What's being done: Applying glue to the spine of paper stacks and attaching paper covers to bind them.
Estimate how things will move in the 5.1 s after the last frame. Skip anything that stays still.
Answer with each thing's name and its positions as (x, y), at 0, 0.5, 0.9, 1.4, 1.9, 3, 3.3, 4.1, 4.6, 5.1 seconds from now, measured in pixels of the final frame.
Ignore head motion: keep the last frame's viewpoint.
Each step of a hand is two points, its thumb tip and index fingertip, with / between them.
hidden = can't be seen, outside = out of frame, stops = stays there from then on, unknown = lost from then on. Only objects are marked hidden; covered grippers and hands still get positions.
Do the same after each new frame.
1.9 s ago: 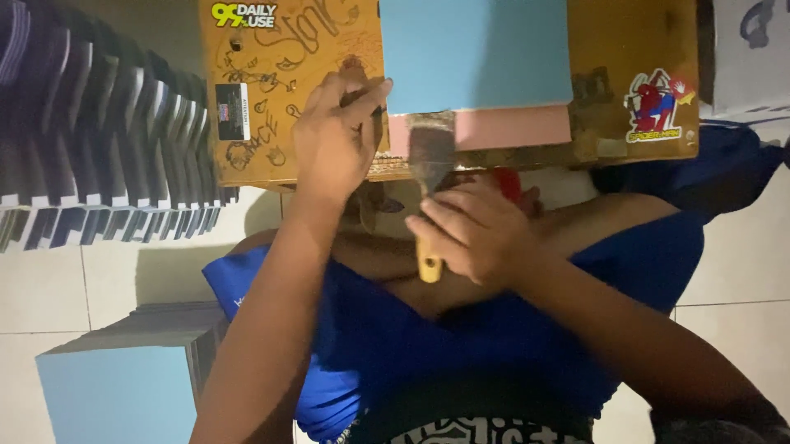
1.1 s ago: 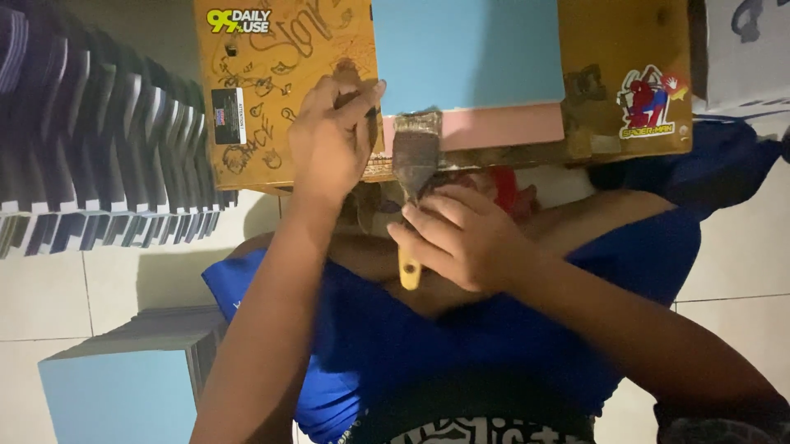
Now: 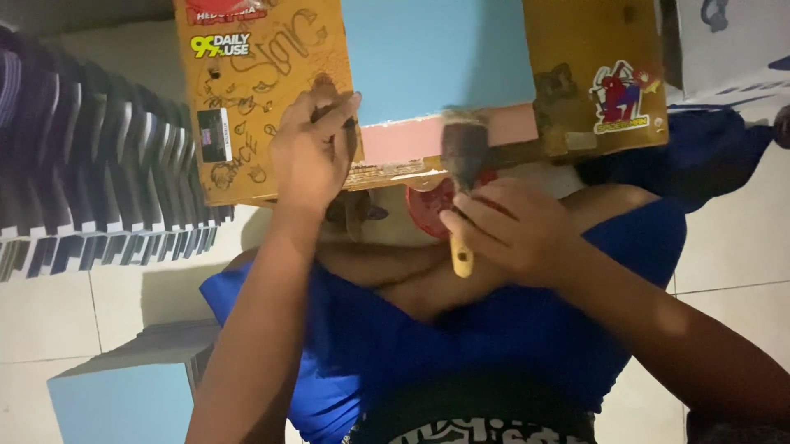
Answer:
paintbrush with wooden handle: (464, 184) (507, 177) (533, 172) (535, 173) (572, 151) (414, 200) (397, 191) (366, 198) (530, 170) (498, 140)
right hand: (460, 235)/(446, 214) (501, 227)/(478, 198) (524, 223)/(503, 190) (533, 220)/(515, 187) (547, 204)/(540, 175) (405, 257)/(394, 234) (384, 246)/(379, 223) (369, 242)/(356, 226) (533, 199)/(509, 186) (497, 130)/(506, 119)

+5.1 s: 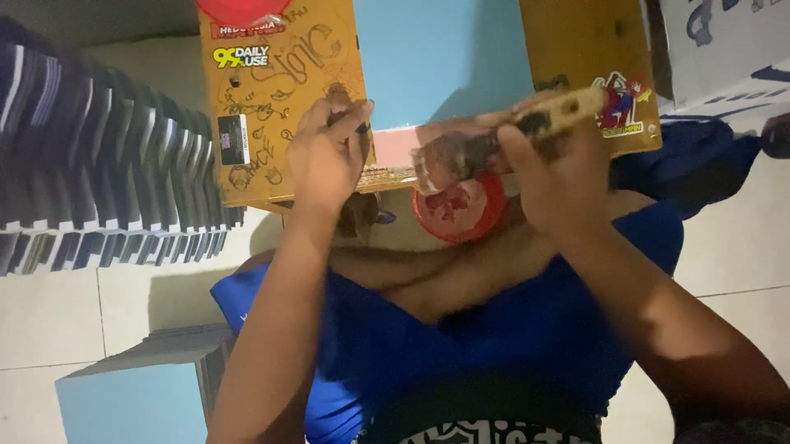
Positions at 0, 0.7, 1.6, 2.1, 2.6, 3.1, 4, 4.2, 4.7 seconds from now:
paintbrush with wooden handle: (506, 138) (463, 122) (449, 132) (469, 123) (492, 123) (496, 128) (519, 113) (525, 119) (541, 123)
right hand: (505, 129)/(513, 119) (447, 115)/(458, 125) (449, 114)/(458, 115) (471, 104)/(477, 119) (500, 107)/(504, 109) (495, 107)/(505, 110) (518, 93)/(534, 113) (513, 105)/(523, 112) (540, 101)/(546, 109)

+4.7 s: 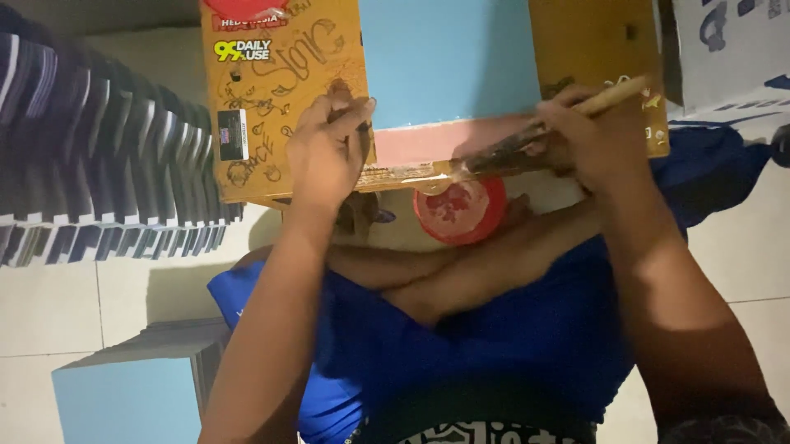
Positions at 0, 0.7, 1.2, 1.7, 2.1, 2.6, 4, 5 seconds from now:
paintbrush with wooden handle: (543, 127) (556, 116) (582, 108) (583, 109) (603, 105) (600, 109) (584, 109) (454, 140)
right hand: (543, 104)/(549, 112) (561, 102)/(564, 108) (585, 92)/(597, 103) (582, 88)/(586, 103) (581, 88)/(586, 108) (581, 92)/(603, 128) (569, 83)/(617, 129) (437, 132)/(474, 158)

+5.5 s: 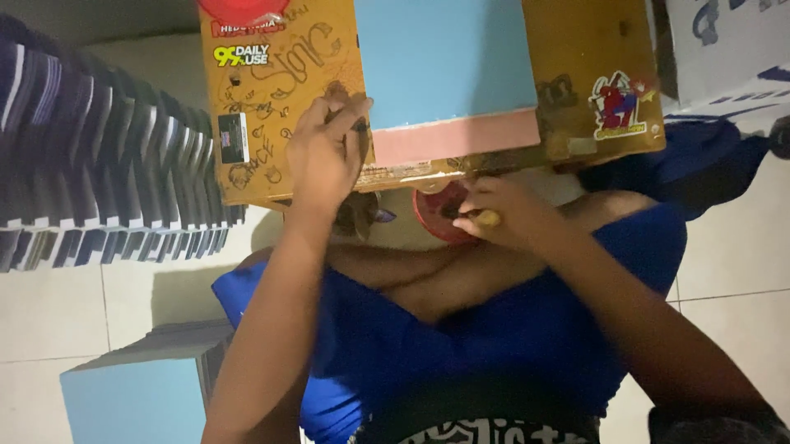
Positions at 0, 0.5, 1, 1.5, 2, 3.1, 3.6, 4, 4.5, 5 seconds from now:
pink paper cover: (456, 137) (456, 137) (423, 138) (421, 138) (421, 138) (417, 138) (412, 138) (410, 142) (426, 138) (451, 140)
left hand: (350, 124)/(370, 105) (413, 171)/(406, 102) (405, 166)/(403, 104) (400, 162)/(404, 104) (398, 164)/(401, 105) (388, 162)/(398, 112) (395, 161)/(398, 109) (392, 143)/(393, 109) (396, 123)/(404, 90) (402, 131)/(418, 81)
right hand: (460, 223)/(463, 211) (446, 174)/(458, 167) (431, 153)/(433, 150) (428, 153)/(433, 150) (427, 156)/(435, 147) (412, 158)/(422, 150) (416, 148)/(424, 149) (416, 125)/(428, 140) (438, 132)/(429, 111) (482, 113)/(462, 107)

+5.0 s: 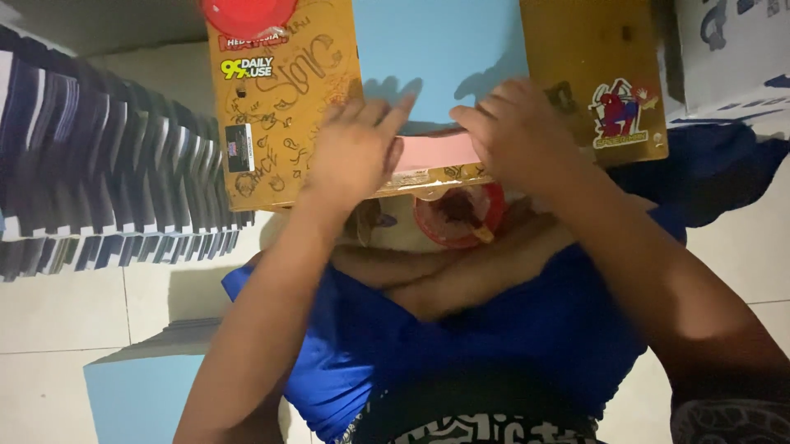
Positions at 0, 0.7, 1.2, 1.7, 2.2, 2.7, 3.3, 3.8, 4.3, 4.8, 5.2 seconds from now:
pink paper cover: (444, 150) (460, 138) (462, 145) (459, 146) (456, 147) (463, 145) (457, 147) (452, 149) (447, 147) (447, 145) (408, 151)
left hand: (400, 140)/(415, 91) (445, 131)/(444, 106) (445, 133)/(446, 101) (441, 133)/(444, 104) (441, 134)/(440, 109) (452, 132)/(434, 121) (455, 132)/(434, 119) (419, 131)/(430, 118) (372, 141)/(392, 119) (377, 132)/(367, 137) (384, 129)/(368, 141)
right hand: (478, 121)/(459, 116) (479, 110)/(464, 88) (532, 124)/(521, 88) (496, 132)/(487, 89) (469, 130)/(466, 95) (527, 125)/(525, 87) (471, 130)/(476, 95) (463, 128)/(484, 108) (479, 128)/(482, 106) (474, 131)/(480, 104) (419, 136)/(420, 114)

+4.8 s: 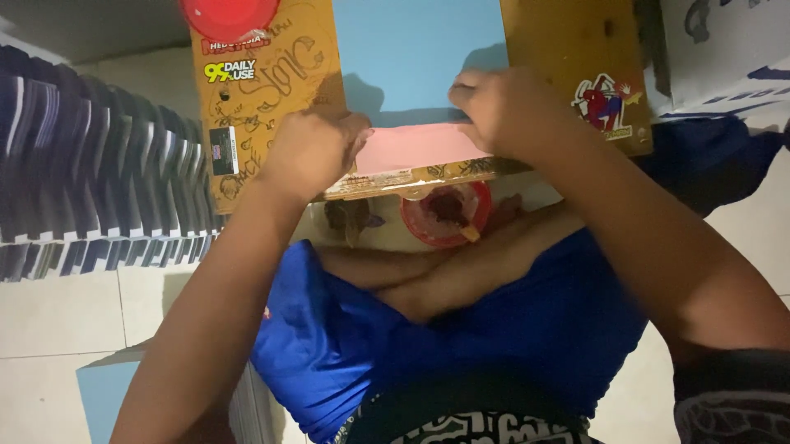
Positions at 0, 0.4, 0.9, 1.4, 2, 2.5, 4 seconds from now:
pink paper cover: (432, 144) (393, 151) (395, 153) (395, 152) (395, 150) (405, 148) (443, 139)
left hand: (362, 133)/(352, 138) (368, 130)/(353, 141) (370, 141)/(370, 108) (354, 139)/(367, 110) (368, 139)/(373, 97) (360, 139)/(374, 95) (411, 129)/(404, 98)
right hand: (460, 130)/(465, 103) (403, 136)/(404, 113) (392, 123)/(395, 122) (397, 120)/(398, 127) (404, 139)/(394, 109) (413, 132)/(408, 110) (485, 119)/(479, 90)

